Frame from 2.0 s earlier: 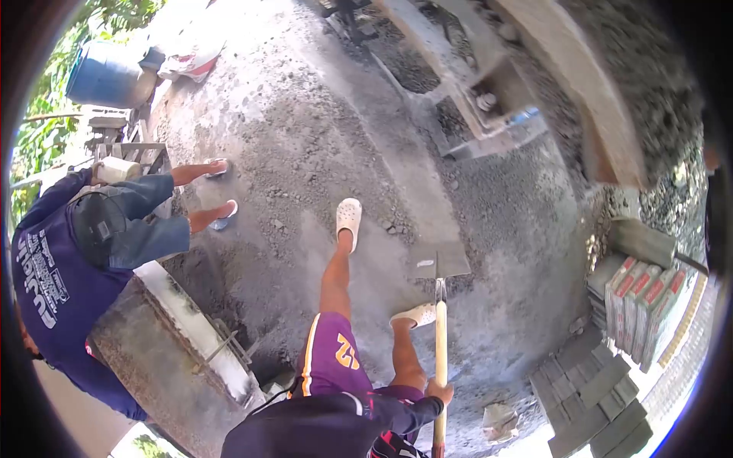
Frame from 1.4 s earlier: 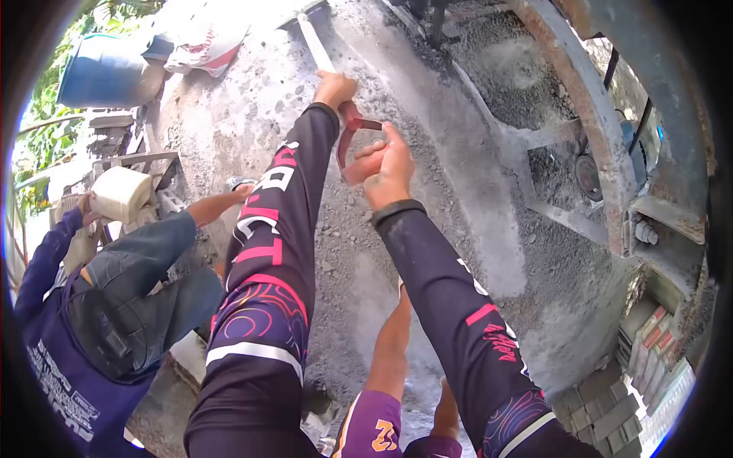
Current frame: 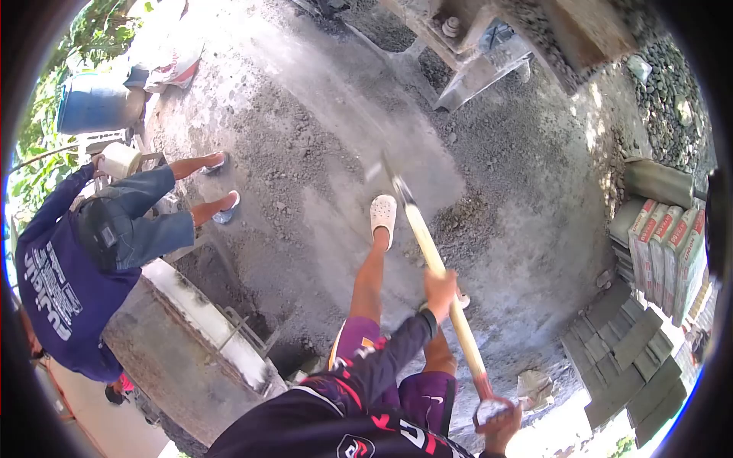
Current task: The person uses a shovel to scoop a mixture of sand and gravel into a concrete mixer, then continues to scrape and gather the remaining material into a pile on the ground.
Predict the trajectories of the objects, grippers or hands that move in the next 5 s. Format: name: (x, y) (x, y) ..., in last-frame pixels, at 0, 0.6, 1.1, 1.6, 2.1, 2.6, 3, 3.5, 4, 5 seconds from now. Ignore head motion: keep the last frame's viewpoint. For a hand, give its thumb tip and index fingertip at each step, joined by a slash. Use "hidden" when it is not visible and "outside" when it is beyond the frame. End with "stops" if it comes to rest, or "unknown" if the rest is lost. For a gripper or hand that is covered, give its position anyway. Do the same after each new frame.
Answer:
wooden shovel with red D-handle: (436, 268) (343, 68) (457, 202) (514, 341) (371, 226) (269, 164) (407, 294) (471, 362) (260, 215) (462, 371)
left hand: (453, 269)/(444, 271) (357, 89)/(359, 80) (453, 179)/(445, 184) (515, 335)/(504, 332) (391, 221)/(382, 223) (290, 152)/(277, 157) (425, 282)/(410, 282) (490, 365)/(483, 366) (280, 195)/(274, 198) (472, 366)/(468, 364)
right hand: (523, 403)/(504, 407) (413, 106)/(411, 123) (537, 328)/(528, 345) (536, 440)/(527, 447) (473, 349)/(454, 356) (327, 215)/(327, 231) (494, 390)/(490, 400) (515, 438)/(506, 444) (326, 287)/(322, 300) (500, 437)/(495, 432)

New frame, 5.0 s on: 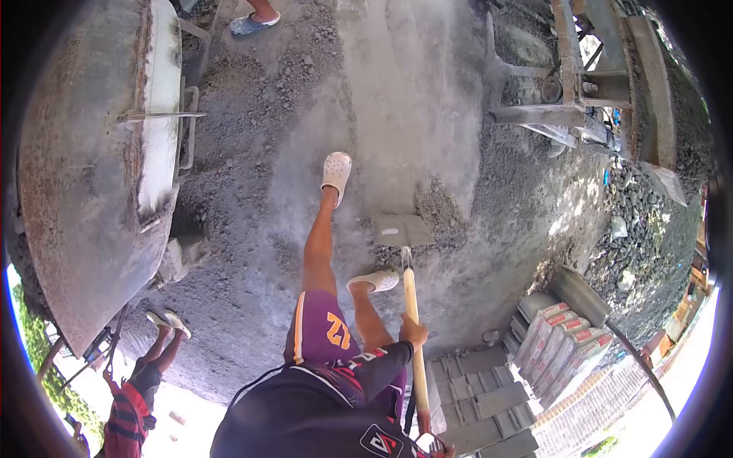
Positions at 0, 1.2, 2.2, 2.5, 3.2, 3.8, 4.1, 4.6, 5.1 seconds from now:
wooden shovel with red D-handle: (413, 321) (339, 121) (308, 166) (310, 197) (417, 80) (297, 64) (312, 104) (388, 237) (347, 386)
left hand: (423, 320)/(414, 317) (356, 138)/(340, 134) (328, 167)/(319, 169) (333, 200)/(328, 205) (418, 69)/(421, 77) (284, 71)/(285, 74) (302, 99)/(302, 104) (405, 242)/(402, 249) (373, 443)/(365, 441)
right hand: (447, 411)/(434, 406) (417, 249)/(410, 271) (380, 300)/(366, 315) (401, 332)/(387, 342) (605, 162)/(594, 170) (385, 50)/(389, 53) (411, 125)/(414, 129) (477, 396)/(483, 382) outside/(386, 453)

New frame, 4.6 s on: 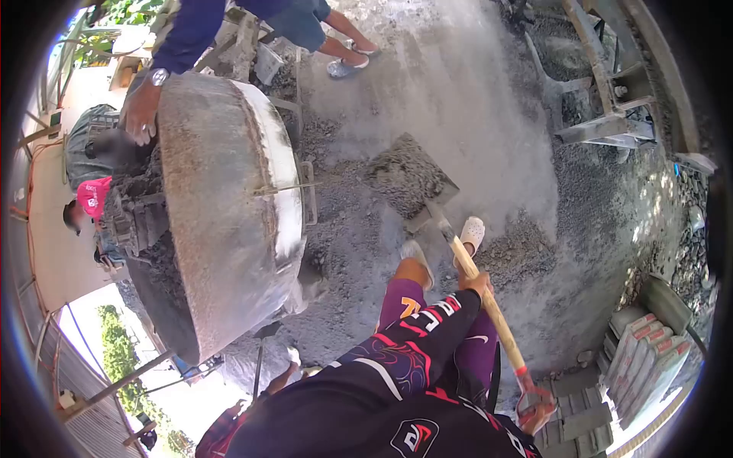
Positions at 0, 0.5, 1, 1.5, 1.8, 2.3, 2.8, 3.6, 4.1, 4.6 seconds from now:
wooden shovel with red D-handle: (472, 273) (433, 378) outside (515, 409) (562, 386) (556, 394) (613, 230) outside outside (534, 4)
left hand: (487, 275)/(484, 281) (443, 418)/(438, 417) outside (519, 400)/(517, 400) (492, 405)/(492, 395) (487, 427)/(502, 413) unknown
right hand: (537, 400)/(545, 389) outside/(460, 457) outside (530, 456)/(531, 456) (541, 420)/(546, 418) (549, 426)/(545, 411) (545, 164)/(543, 176) outside/(540, 1) (537, 2)/(537, 7) (540, 21)/(541, 26)

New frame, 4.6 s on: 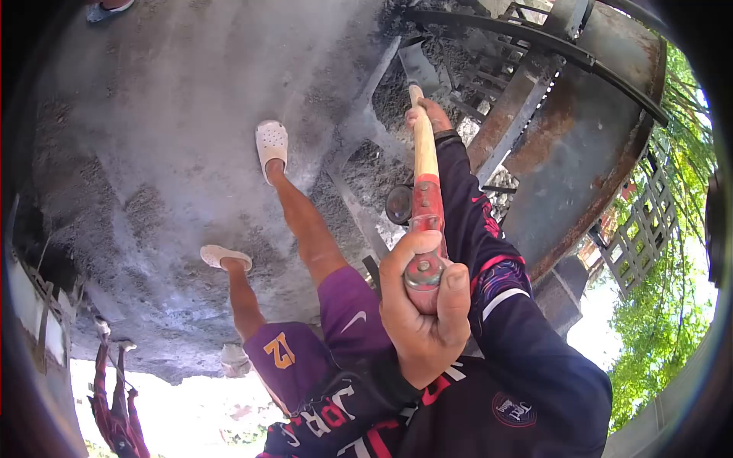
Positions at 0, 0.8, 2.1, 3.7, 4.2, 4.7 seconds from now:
wooden shovel with red D-handle: (425, 143) (365, 114) (297, 376) (322, 279) (330, 284) (325, 329)
left hand: (448, 277)/(422, 246) (285, 145)/(290, 140) (296, 426)/(297, 419) (291, 308)/(297, 308) (303, 312)/(307, 314) (309, 364)/(315, 365)
right hand: (418, 99)/(411, 104) (391, 86)/(391, 89) (291, 374)/(292, 369) (324, 262)/(332, 258) (333, 264)/(339, 257) (323, 313)/(328, 308)

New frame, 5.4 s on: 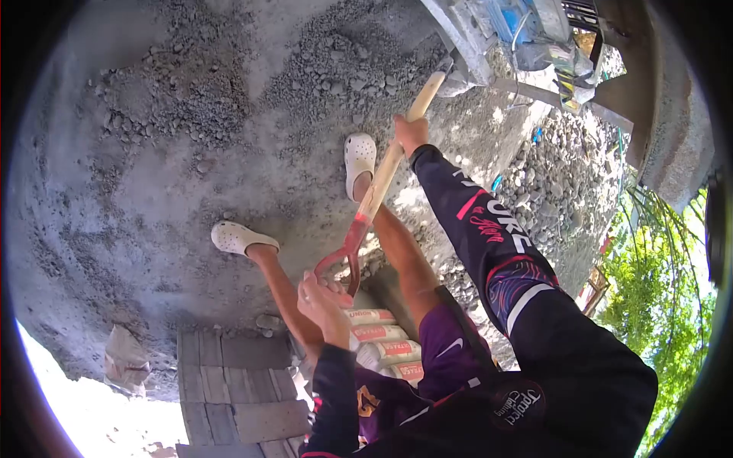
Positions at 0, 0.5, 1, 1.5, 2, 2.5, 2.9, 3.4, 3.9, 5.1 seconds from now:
wooden shovel with red D-handle: (393, 158) (375, 279) (423, 175) (413, 349) (539, 252) (479, 317) (565, 190) (603, 122) (582, 177) (550, 247)
left hand: (305, 279)/(317, 287) outside (341, 420)/(366, 411) outside (498, 447)/(496, 439) outside (563, 283)/(555, 276) (606, 157)/(603, 165) (595, 259)/(594, 262) (556, 350)/(554, 352)
right hand: (394, 117)/(398, 128) (335, 261)/(346, 264) (385, 132)/(402, 140) (338, 291)/(360, 272) (483, 211)/(479, 206) (432, 322)/(427, 314) (559, 189)/(552, 187) (583, 111)/(582, 108) (553, 143)/(555, 136) (521, 215)/(528, 200)

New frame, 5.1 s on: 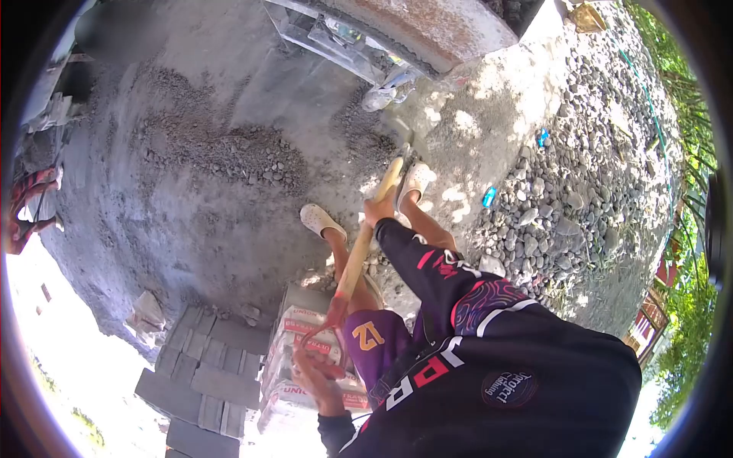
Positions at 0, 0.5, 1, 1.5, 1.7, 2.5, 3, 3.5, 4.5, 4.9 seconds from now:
wooden shovel with red D-handle: (368, 229) (413, 221) (512, 107) (452, 195) (492, 139) (475, 149) (464, 215) (305, 238) (232, 299) (313, 288)
left hand: (297, 347)/(315, 358) (318, 348)/(337, 349) (493, 138)/(497, 150) (389, 319)/(400, 317) (436, 227)/(444, 228) (442, 269)/(442, 267) (405, 288)/(403, 292) (222, 292)/(229, 296) (187, 383)/(199, 389) (260, 400)/(283, 404)
right hand: (371, 202)/(400, 187) (406, 202)/(429, 192) (497, 108)/(510, 108) (443, 180)/(452, 174) (486, 121)/(492, 119) (458, 132)/(474, 128) (473, 178)/(480, 177) (340, 199)/(353, 196) (250, 264)/(278, 243) (315, 229)/(326, 221)

